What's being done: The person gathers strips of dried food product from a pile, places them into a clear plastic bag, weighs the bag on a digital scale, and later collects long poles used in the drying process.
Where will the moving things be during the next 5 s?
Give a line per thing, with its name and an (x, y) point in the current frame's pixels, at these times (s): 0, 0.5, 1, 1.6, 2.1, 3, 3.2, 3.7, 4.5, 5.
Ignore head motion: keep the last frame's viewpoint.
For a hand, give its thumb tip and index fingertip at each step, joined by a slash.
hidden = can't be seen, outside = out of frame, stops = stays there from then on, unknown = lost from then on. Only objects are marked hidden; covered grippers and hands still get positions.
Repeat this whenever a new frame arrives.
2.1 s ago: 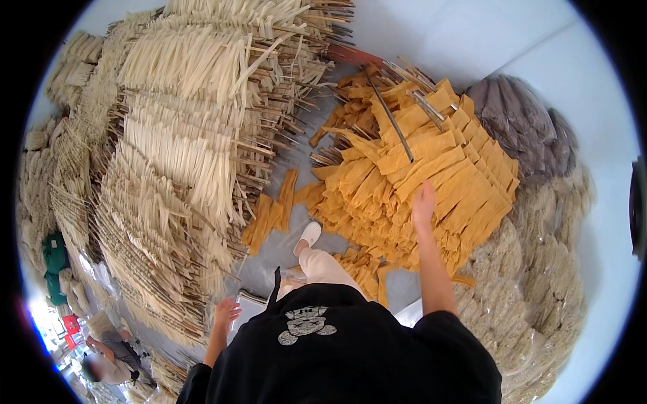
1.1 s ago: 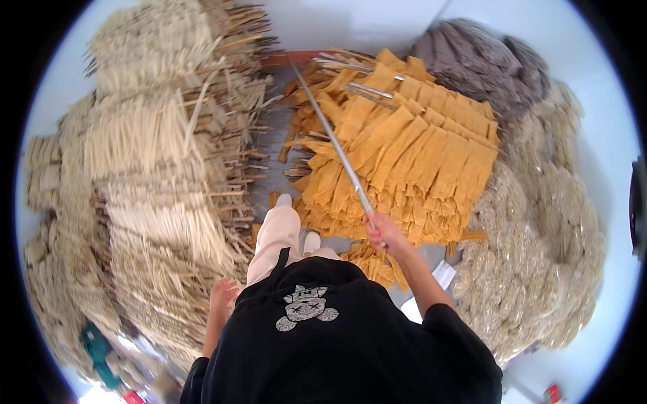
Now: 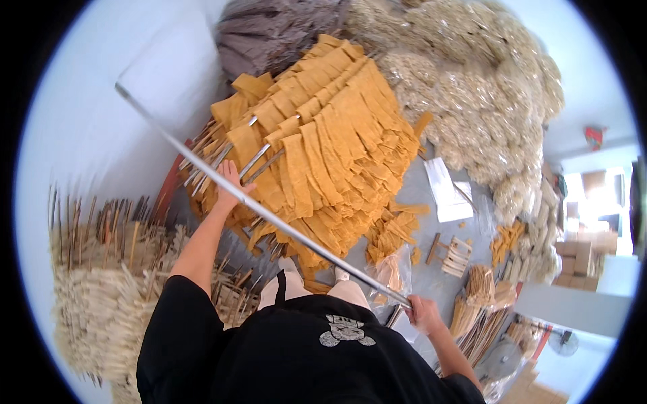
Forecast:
long metal pole: (258, 209) (362, 189) (440, 229) (462, 255) (486, 266) (495, 285) (480, 289) (469, 289) hidden hidden
bundle of wooden and metal poles: (303, 116) (314, 115) (304, 128) (422, 244) (461, 266) (445, 275) (445, 281) (438, 286) (432, 262) (505, 263)
left hand: (252, 186)/(230, 160) (262, 179)/(259, 176) (242, 200)/(245, 192) (375, 273)/(372, 265) (471, 279)/(468, 281) (445, 286)/(445, 292) (443, 293)/(443, 299) (437, 301)/(435, 304) (427, 281)/(420, 294) (240, 189)/(230, 178)
right hand: (404, 307)/(409, 300) (388, 351)/(392, 350) (405, 319)/(403, 321) (415, 330)/(409, 332) (434, 335)/(426, 336) (463, 324)/(472, 306) (455, 319)/(458, 302) (447, 307)/(450, 285) (423, 281)/(428, 270) (558, 280)/(555, 276)

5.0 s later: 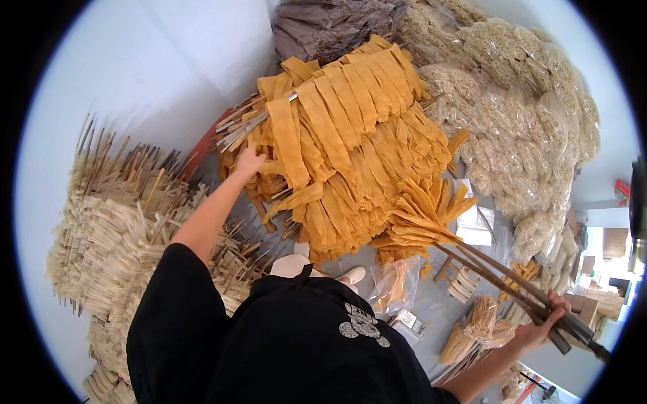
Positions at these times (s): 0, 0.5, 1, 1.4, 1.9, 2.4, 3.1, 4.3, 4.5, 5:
bundle of wooden and metal poles: (511, 285) (484, 331) (459, 332) (464, 334) (483, 340) (492, 362) (502, 360) (551, 348) (542, 318) (513, 273)
bunch of metal and bamboo drying poles: (323, 79) (323, 79) (324, 92) (341, 100) (355, 129) (390, 209) (429, 263) (437, 261) (451, 218) (469, 195)
left hand: (266, 156)/(259, 145) (261, 131)/(248, 122) (274, 142)/(270, 144) (297, 145)/(296, 146) (275, 185)/(279, 179) (305, 231)/(301, 218) (397, 268)/(395, 265) (446, 266)/(444, 273) (477, 240)/(485, 252) (508, 210)/(515, 234)
right hand: (562, 307)/(559, 303) (546, 389)/(546, 382) (504, 377)/(504, 371) (503, 368)/(500, 361) (512, 358)/(509, 354) (511, 369)/(510, 364) (525, 362)/(521, 360) unknown

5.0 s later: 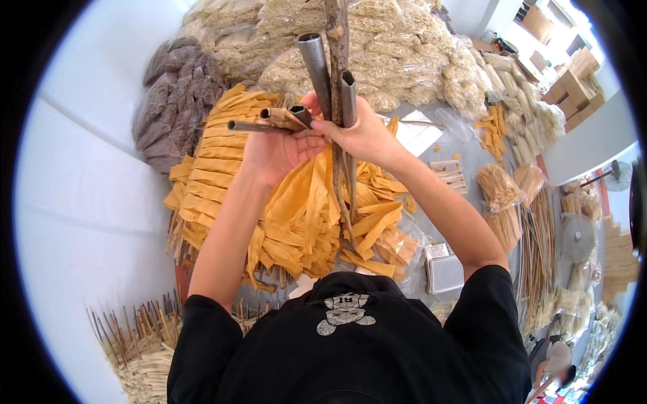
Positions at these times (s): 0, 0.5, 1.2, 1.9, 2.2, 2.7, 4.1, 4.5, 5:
bundle of wooden and metal poles: (340, 131) (346, 130) (388, 134) (421, 136) (439, 123) (428, 108) (390, 158) (417, 181) (420, 198)
bunch of metal and bamboo drying poles: (293, 129) (306, 123) (339, 119) (343, 88) (345, 73) (374, 84) hidden hidden hidden
left hand: (282, 109)/(313, 110) (328, 130)/(327, 127) (319, 82)/(315, 94) unknown
right hand: (315, 123)/(312, 105) (325, 121)/(328, 96) (370, 126)/(386, 112) (409, 115)/(417, 111) (451, 77)/(458, 73) (422, 53)/(429, 38) (390, 140)/(399, 128) (455, 136)/(462, 131) (475, 157)/(477, 152)

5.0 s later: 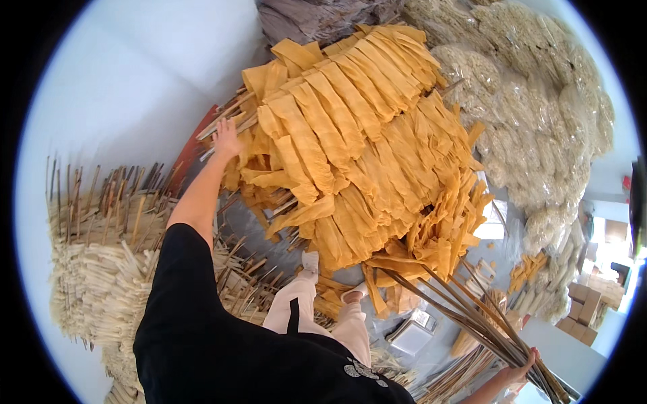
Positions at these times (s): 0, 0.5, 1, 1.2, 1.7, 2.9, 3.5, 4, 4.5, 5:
bundle of wooden and metal poles: (485, 328) (486, 331) (486, 341) (488, 350) (493, 362) (514, 367) (511, 370) stops
pair of wooden drying poles: (303, 81) (311, 81) (350, 88) (362, 88) (453, 227) (481, 318) (454, 318) (431, 301) (433, 298) (440, 314)
left hand: (241, 146)/(229, 118) (243, 145)/(238, 138) (300, 148)/(291, 144) (285, 164)/(282, 157) (319, 266)/(319, 252) (474, 326)/(478, 313) (411, 339)/(435, 322) (398, 310)/(394, 320) (391, 315)/(390, 314) (417, 314)/(405, 325)
right hand: (534, 354)/(537, 350) (529, 367)/(532, 360) (518, 363)/(523, 361) (513, 366)/(519, 367) (510, 367)/(518, 370) (513, 356)/(521, 358) (512, 359)/(521, 362) stops

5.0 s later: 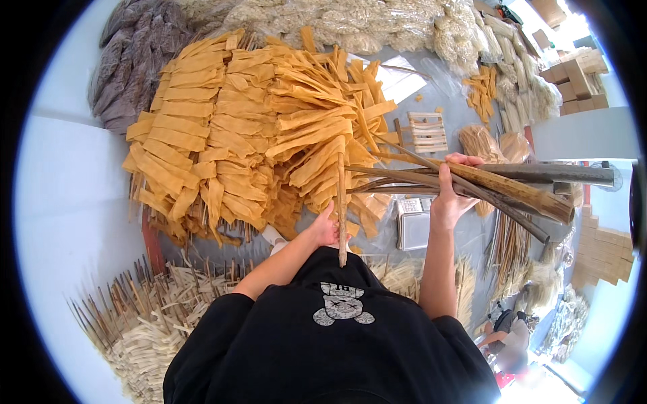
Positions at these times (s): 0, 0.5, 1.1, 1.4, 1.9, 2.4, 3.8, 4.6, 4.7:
bundle of wooden and metal poles: (465, 180) (460, 172) (415, 159) (413, 153) (421, 155) (420, 151) (469, 126) (429, 102) (426, 105)
pair of wooden drying poles: (342, 187) (335, 190) (311, 183) (289, 185) (286, 186) (264, 169) hidden (396, 87) (393, 86)
left hand: (337, 205)/(346, 222) (346, 210)/(341, 213) (318, 202)/(325, 198) (279, 197)/(305, 195) (281, 202)/(282, 172) (290, 147)/(288, 144) unknown
right hand: (442, 166)/(465, 158) (438, 156)/(462, 147) (378, 152)/(397, 140) (385, 148)/(405, 139) (386, 149)/(410, 135) (391, 147)/(415, 132) (446, 116)/(464, 100) (420, 49)/(442, 25) (415, 41)/(442, 17)

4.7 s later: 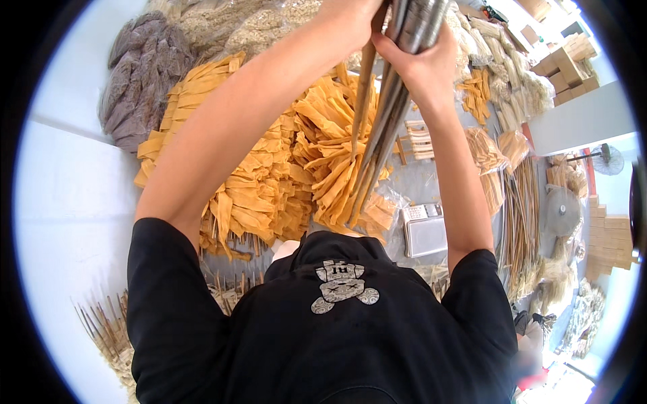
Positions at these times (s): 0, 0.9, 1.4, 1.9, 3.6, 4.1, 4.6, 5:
bundle of wooden and metal poles: (396, 91) (353, 77) (387, 48) (303, 37) hidden hidden (342, 137) (322, 173)
pair of wooden drying poles: (366, 79) (330, 67) hidden hidden hidden hidden hidden hidden
metal drying pole with orange strips: hidden hidden hidden hidden (169, 158) (172, 156) (169, 150) (181, 128)
right hand: (378, 40)/(400, 18) (324, 71)/(341, 43) unknown

